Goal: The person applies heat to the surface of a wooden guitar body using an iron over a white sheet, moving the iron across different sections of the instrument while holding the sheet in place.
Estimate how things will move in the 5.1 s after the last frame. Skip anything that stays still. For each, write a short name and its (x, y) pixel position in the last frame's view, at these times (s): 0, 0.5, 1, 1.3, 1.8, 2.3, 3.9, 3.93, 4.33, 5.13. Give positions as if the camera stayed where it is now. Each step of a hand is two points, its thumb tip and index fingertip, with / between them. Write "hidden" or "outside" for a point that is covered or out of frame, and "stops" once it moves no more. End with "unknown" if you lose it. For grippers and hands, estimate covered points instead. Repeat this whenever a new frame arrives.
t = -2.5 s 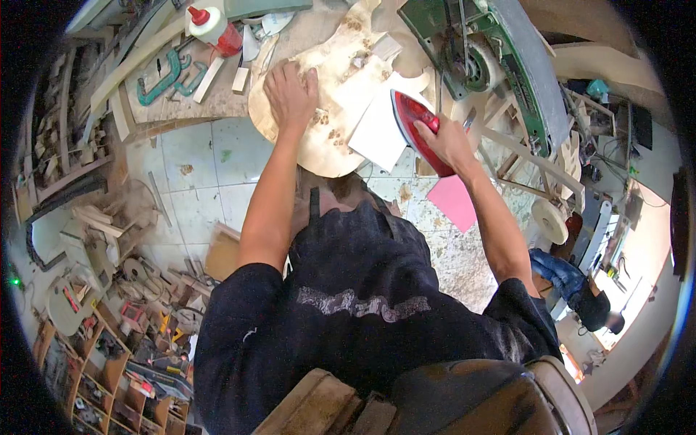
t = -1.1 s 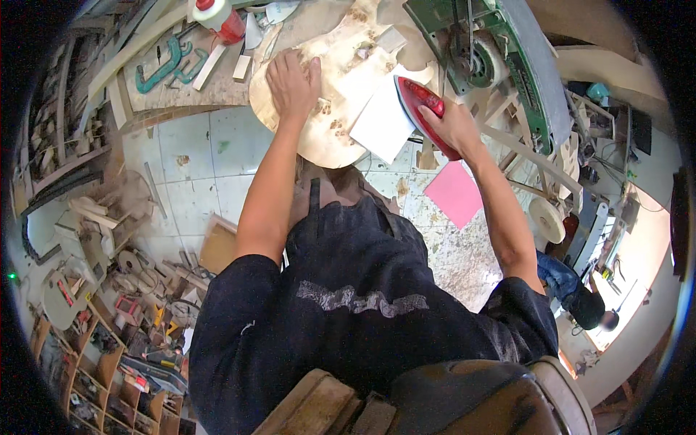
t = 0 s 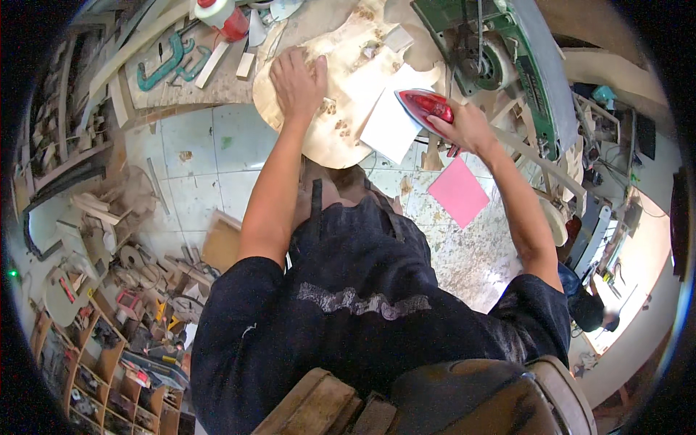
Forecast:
red clothes iron: (432, 110) (423, 100) (433, 100) (431, 103) (427, 119) (432, 112) (463, 159) (465, 165) (455, 200) (450, 219)
white paper sheet: (396, 114) (396, 114) (396, 114) (396, 114) (396, 114) (396, 114) (411, 125) (412, 132) (347, 113) (520, 56)
left hand: (323, 60)/(302, 50) (321, 59)/(301, 50) (323, 60)/(302, 51) (322, 60)/(300, 50) (323, 59)/(302, 50) (320, 60)/(301, 51) (386, 160)/(378, 156) (386, 166)/(379, 162) (298, 68)/(294, 66) outside
right hand: (433, 118)/(441, 100) (427, 110)/(438, 93) (431, 97)/(445, 91) (428, 98)/(443, 96) (424, 114)/(439, 112) (427, 109)/(442, 110) (464, 155)/(467, 160) (465, 164)/(468, 167) (455, 202)/(461, 203) (450, 223)/(450, 228)

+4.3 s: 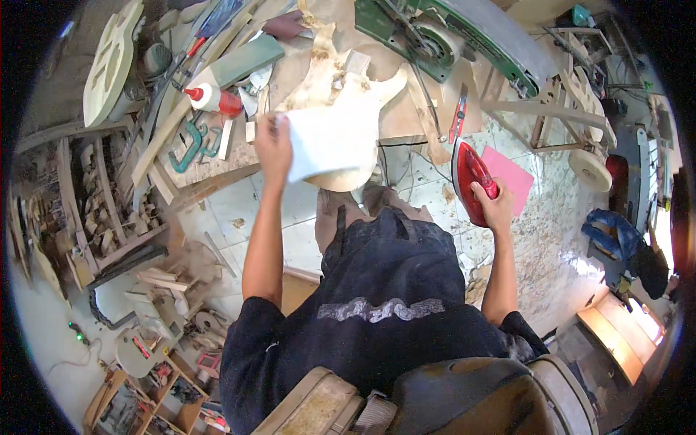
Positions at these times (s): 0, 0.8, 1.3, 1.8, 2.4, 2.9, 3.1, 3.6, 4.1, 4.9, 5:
red clothes iron: (474, 183) (477, 203) (475, 208) (483, 203) (481, 195) (458, 231) (452, 249) (457, 290) (461, 284) (448, 285) (446, 288)
white paper sheet: (328, 139) (454, 18) (464, 23) stops
burl-veneered wooden guitar body: (337, 114) (337, 114) (337, 114) (337, 114) (323, 116) (319, 148) (319, 155) (349, 127) (358, 99) (349, 101) (349, 101)
left hand: (287, 120)/(284, 120) outside (368, 79)/(354, 64) (391, 115)/(383, 89) (319, 163)/(323, 160) (290, 190)/(291, 176) (277, 192)/(283, 177) (281, 118)/(296, 114) (299, 82)/(286, 75) (369, 173)/(368, 141) (366, 168)/(364, 137)
right hand: (474, 184)/(482, 184) (478, 207)/(482, 212) (477, 209)/(480, 216) (486, 206)/(488, 214) (481, 200)/(483, 206) (461, 232)/(463, 235) (456, 253)/(456, 258) (462, 292)/(458, 296) (471, 287)/(465, 294) (451, 291)/(452, 295) (449, 295)/(449, 298)

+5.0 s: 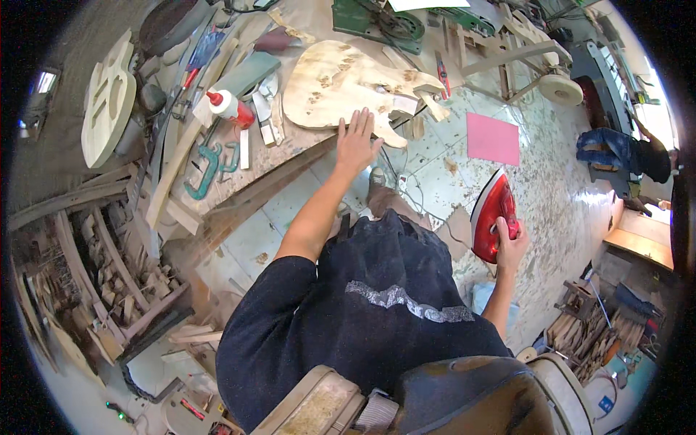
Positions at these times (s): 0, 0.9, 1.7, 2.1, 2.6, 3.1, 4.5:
red clothes iron: (495, 215) (501, 156) (477, 161) (396, 161) (381, 146) (387, 148) (386, 141)
white paper sheet: (427, 4) (427, 4) (378, 129) (376, 129) (367, 128) stops
left hand: (383, 143)/(373, 116) (364, 26)/(361, 42) (330, 130)/(327, 132) (341, 123)/(333, 122) (314, 112)/(292, 93) (309, 115)/(294, 94) (309, 113)/(294, 91)
right hand: (500, 219)/(501, 225) (505, 161)/(507, 166) (480, 160)/(483, 163) (393, 153)/(412, 155) (370, 140)/(394, 141) (378, 141)/(399, 144) (379, 137)/(398, 142)

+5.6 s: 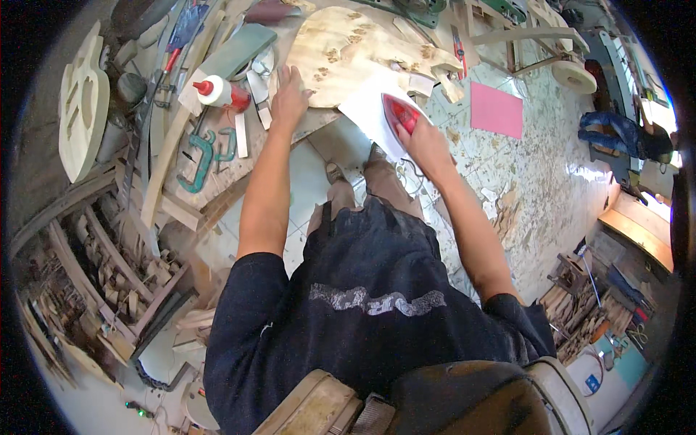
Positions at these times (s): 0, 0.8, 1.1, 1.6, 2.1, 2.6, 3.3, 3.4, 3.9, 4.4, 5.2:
red clothes iron: (407, 124) (406, 109) (403, 113) (394, 110) (391, 104) (398, 120) (412, 122) (413, 112) stops
right hand: (400, 127)/(420, 127) (400, 117)/(421, 109) (397, 119)/(417, 109) (390, 116)/(411, 108) (386, 113)/(407, 104) (393, 119)/(413, 111) (408, 119)/(428, 112) (409, 120)/(429, 113) (411, 112)/(430, 106) (410, 118)/(429, 107) (406, 117)/(426, 111)

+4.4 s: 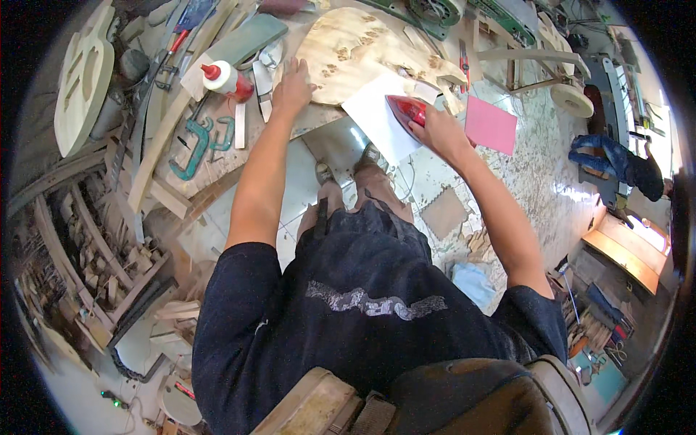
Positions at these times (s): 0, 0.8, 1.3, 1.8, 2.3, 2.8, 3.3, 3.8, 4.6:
red clothes iron: (414, 116) (414, 115) (411, 118) (404, 118) (421, 131) (468, 188) (464, 195) (456, 189) (436, 171)
white paper sheet: (386, 117) (386, 117) (386, 117) (386, 117) (386, 117) (386, 117) (357, 137) (352, 136) (393, 134)
left hand: (312, 85)/(301, 59) (313, 85)/(301, 58) (311, 85)/(300, 58) (311, 86)/(301, 60) (311, 85)/(302, 60) (360, 124)/(358, 135) (334, 143)/(335, 138) (327, 143)/(327, 136) (374, 139)/(372, 139)
right hand: (411, 124)/(431, 116) (408, 123)/(427, 119) (400, 119)/(419, 118) (400, 121)/(418, 115) (414, 133)/(433, 132) (476, 183)/(472, 191) (472, 191)/(468, 199) (462, 187)/(461, 196) (438, 169)/(447, 169)

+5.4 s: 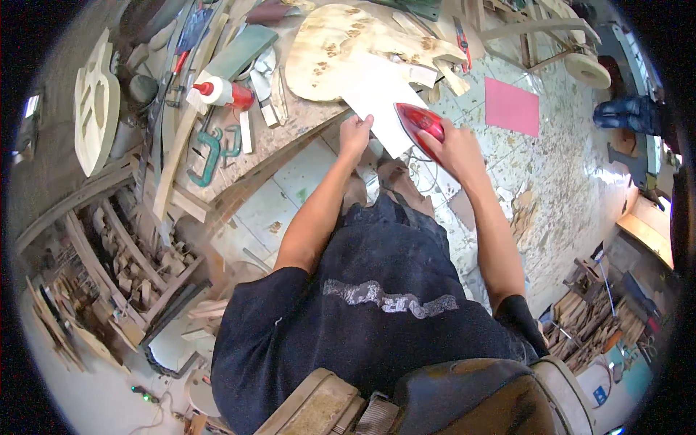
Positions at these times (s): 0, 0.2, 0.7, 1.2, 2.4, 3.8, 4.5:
red clothes iron: (426, 133) (412, 108) (399, 100) (401, 100) (403, 91) (406, 83) (400, 82)
left hand: (370, 117)/(372, 123) (364, 110)/(365, 118) (324, 94)/(288, 82) stops
right hand: (423, 133)/(443, 130) (403, 112)/(424, 106) (391, 107)/(412, 96) (395, 108)/(417, 97) (395, 100)/(420, 93) (398, 98)/(417, 86) (395, 96)/(412, 80)

